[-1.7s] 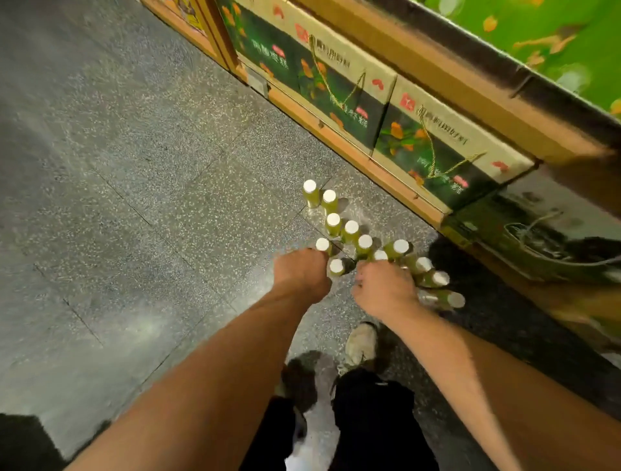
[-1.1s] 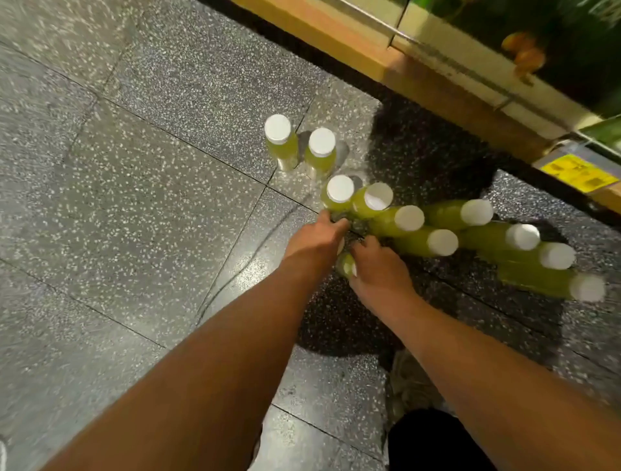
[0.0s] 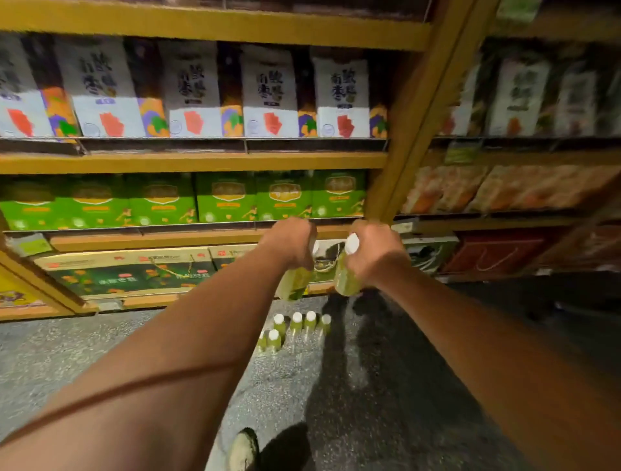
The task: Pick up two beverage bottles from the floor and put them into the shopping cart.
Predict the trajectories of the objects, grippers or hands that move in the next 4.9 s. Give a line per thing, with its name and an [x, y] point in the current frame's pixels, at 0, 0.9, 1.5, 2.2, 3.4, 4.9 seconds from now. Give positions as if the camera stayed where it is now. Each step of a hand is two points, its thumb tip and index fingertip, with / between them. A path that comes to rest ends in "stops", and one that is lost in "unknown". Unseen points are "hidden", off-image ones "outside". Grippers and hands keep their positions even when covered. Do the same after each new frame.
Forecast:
yellow-green drink bottle with white cap: [295, 278] outside outside outside outside outside
yellow-green drink bottle with white cap: [347, 270] outside outside outside outside outside
left hand: [314, 269]/[308, 245] outside outside outside outside outside
right hand: [347, 255]/[349, 238] outside outside outside outside outside

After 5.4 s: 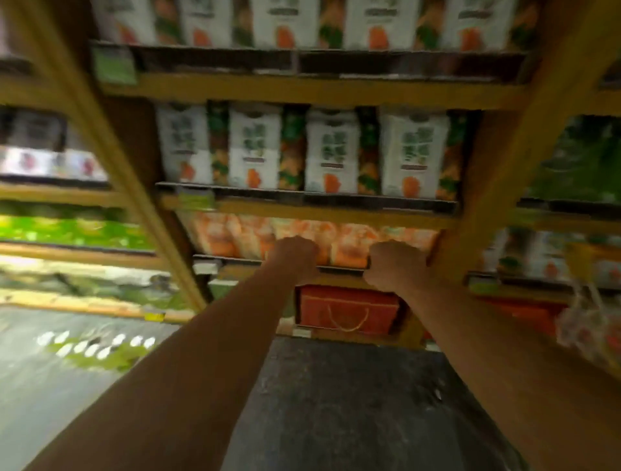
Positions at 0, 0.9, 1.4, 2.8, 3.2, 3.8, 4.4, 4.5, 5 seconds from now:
yellow-green drink bottle with white cap: [130, 349] [130, 349] [130, 349] [64, 297] [30, 301] [199, 308] outside outside outside
yellow-green drink bottle with white cap: [143, 350] [143, 350] [143, 350] [99, 309] [81, 296] [202, 368] outside outside hidden
left hand: [318, 266]/[314, 255] [18, 337]/[18, 333] [94, 320]/[95, 320] [67, 295]/[78, 292] [49, 296]/[71, 280] [204, 304]/[237, 289] outside outside unknown
right hand: [368, 268]/[372, 262] [64, 310]/[74, 304] [113, 309]/[122, 306] [89, 313]/[100, 299] [84, 287]/[91, 275] [203, 352]/[227, 334] outside outside unknown

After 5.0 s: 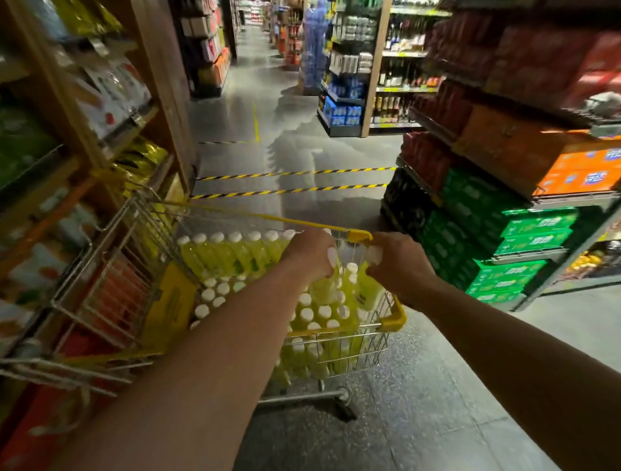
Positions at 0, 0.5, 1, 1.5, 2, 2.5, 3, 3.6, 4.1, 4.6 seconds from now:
yellow-green drink bottle with white cap: [325, 282] [365, 246] [367, 252] [365, 250] [368, 257] [342, 250] [347, 251] [362, 249] stops
yellow-green drink bottle with white cap: [369, 283] [369, 231] [357, 239] [361, 242] [362, 251] [342, 241] stops
left hand: [330, 270]/[333, 251] [364, 248]/[363, 245] [372, 269]/[366, 254] [372, 254]/[359, 242] [373, 262]/[365, 259] [351, 251]/[341, 255] [356, 254]/[346, 250] [365, 245]/[356, 244] [362, 251]/[350, 250] [362, 256]/[354, 246]
right hand: [371, 266]/[369, 248] [376, 226]/[368, 219] [361, 240]/[353, 231] [369, 243]/[352, 230] [371, 249]/[360, 244] [344, 241]/[344, 229] [359, 242]/[354, 238] [371, 235]/[361, 234] [371, 237]/[359, 232] [359, 253]/[355, 241]

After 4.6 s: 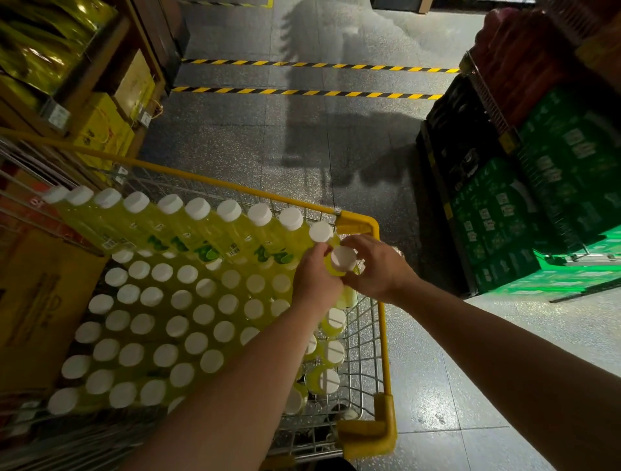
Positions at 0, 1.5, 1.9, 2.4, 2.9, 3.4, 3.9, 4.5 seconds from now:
yellow-green drink bottle with white cap: [340, 268] [26, 248] [38, 240] outside outside hidden hidden hidden
left hand: [348, 276]/[338, 254] outside/[44, 224] [2, 231]/[55, 225] [4, 240]/[23, 246] outside unknown
right hand: [342, 274]/[341, 246] [41, 241]/[50, 220] [51, 231]/[62, 213] [55, 238]/[66, 231] outside unknown

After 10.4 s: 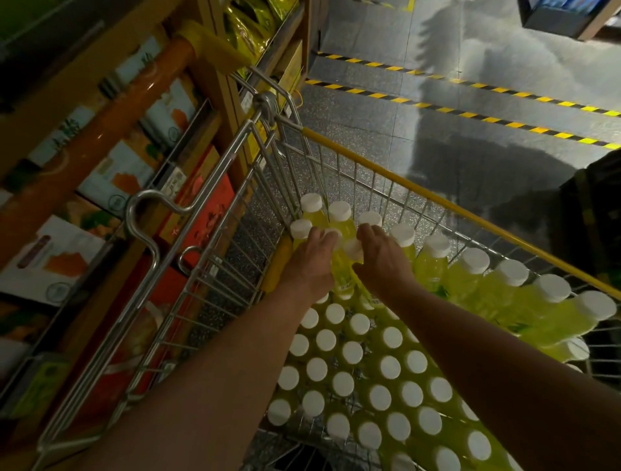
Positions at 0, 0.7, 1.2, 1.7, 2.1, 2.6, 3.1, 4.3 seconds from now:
left hand: [326, 266]/[338, 234] [291, 359]/[279, 353] unknown
right hand: [358, 263]/[359, 236] [344, 328]/[334, 292] unknown

